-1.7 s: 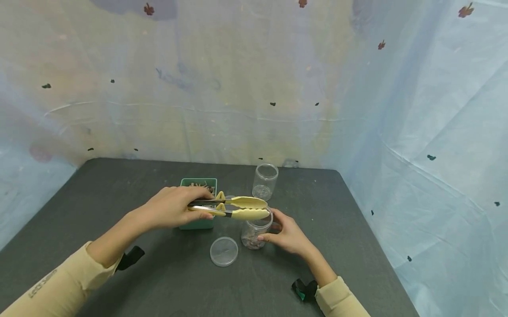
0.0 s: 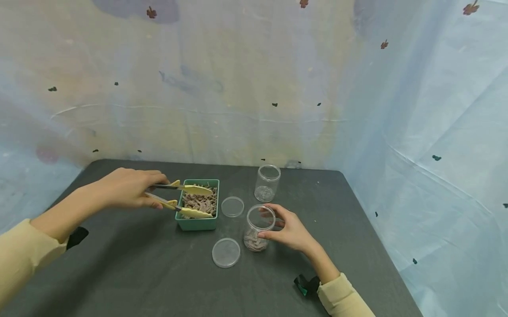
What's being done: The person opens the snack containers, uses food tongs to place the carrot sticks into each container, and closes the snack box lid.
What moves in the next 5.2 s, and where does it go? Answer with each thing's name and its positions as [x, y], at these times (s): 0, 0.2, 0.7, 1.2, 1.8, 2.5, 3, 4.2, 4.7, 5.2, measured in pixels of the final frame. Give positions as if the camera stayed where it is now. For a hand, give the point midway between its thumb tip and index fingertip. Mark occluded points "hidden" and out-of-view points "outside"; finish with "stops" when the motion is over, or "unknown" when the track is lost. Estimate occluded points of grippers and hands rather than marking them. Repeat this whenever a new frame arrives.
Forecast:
yellow-tipped metal tongs: [174, 197] [177, 198] [178, 197] [177, 194] [172, 189] [170, 185] [172, 183] [216, 188] [226, 200] [228, 207]
bunch of brownish snack sticks: hidden hidden hidden [204, 199] [203, 189] [205, 186] [208, 185] [256, 193] [264, 211] [263, 218]
left hand: [164, 199] [168, 199] [169, 199] [164, 198] [156, 194] [154, 190] [155, 187] [196, 192] [206, 204] [210, 210]

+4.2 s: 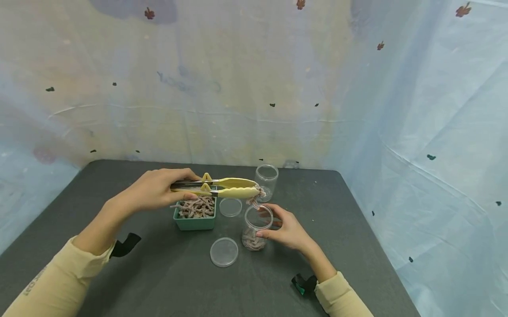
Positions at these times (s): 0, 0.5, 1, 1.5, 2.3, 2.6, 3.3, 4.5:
yellow-tipped metal tongs: [214, 188] [223, 199] [226, 206] [222, 204] [174, 195] [163, 197] [161, 193] [167, 193]
bunch of brownish snack sticks: [254, 193] [262, 210] [261, 217] [254, 239] hidden hidden hidden hidden
left hand: [194, 192] [203, 203] [208, 210] [205, 208] [158, 197] [148, 199] [149, 193] [150, 195]

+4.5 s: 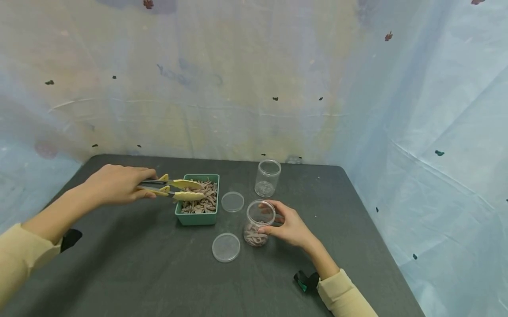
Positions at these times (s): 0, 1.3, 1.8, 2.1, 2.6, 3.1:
yellow-tipped metal tongs: [168, 189] [170, 180] [179, 172] [190, 169] [213, 171] [229, 182]
bunch of brownish snack sticks: [197, 191] [207, 179] [217, 171] [231, 167] [255, 170] [274, 181]
left hand: [152, 192] [153, 186] [160, 178] [171, 176] [194, 178] [211, 189]

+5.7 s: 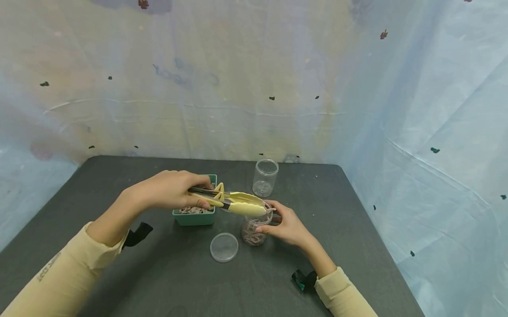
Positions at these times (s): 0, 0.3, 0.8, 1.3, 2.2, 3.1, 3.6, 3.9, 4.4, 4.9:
yellow-tipped metal tongs: [225, 200] [226, 201] [230, 202] [216, 185] [163, 187] [168, 191] [171, 194] [170, 193] [168, 191] [165, 188]
bunch of brownish snack sticks: [264, 210] [259, 213] [255, 231] hidden hidden hidden hidden hidden hidden hidden
bunch of brownish snack sticks: hidden hidden hidden hidden hidden hidden [195, 197] [196, 196] [197, 192] [199, 187]
left hand: [207, 203] [208, 205] [212, 205] [198, 189] [149, 187] [155, 192] [154, 197] [152, 199] [151, 195] [148, 193]

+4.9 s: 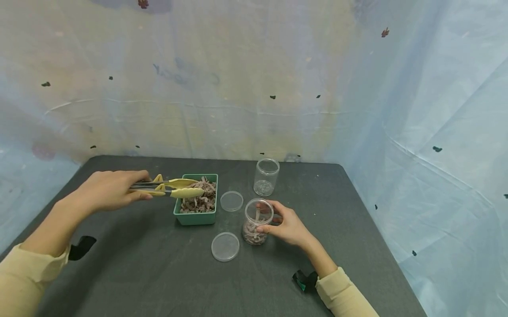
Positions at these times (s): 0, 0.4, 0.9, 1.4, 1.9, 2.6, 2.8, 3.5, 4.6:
yellow-tipped metal tongs: [166, 188] [164, 184] [164, 182] [164, 180] [165, 180] [183, 181] [193, 183] [219, 190] [225, 205]
bunch of brownish snack sticks: [199, 187] [198, 183] [199, 180] [200, 178] [202, 177] [224, 177] [233, 179] [262, 187] [265, 207]
left hand: [149, 193] [147, 190] [147, 188] [146, 186] [147, 186] [165, 187] [173, 189] [201, 197] [206, 210]

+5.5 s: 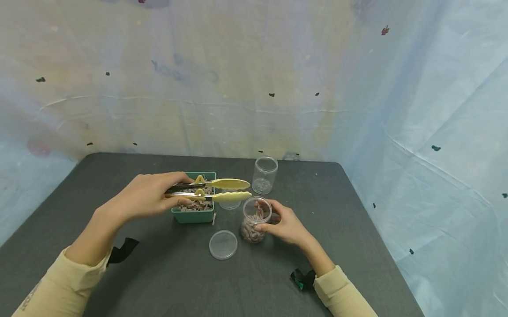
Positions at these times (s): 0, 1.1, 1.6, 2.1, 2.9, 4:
yellow-tipped metal tongs: [207, 189] [173, 186] [178, 188] [179, 192] [177, 191] [171, 189]
left hand: [187, 196] [161, 187] [168, 187] [166, 192] [163, 193] [153, 194]

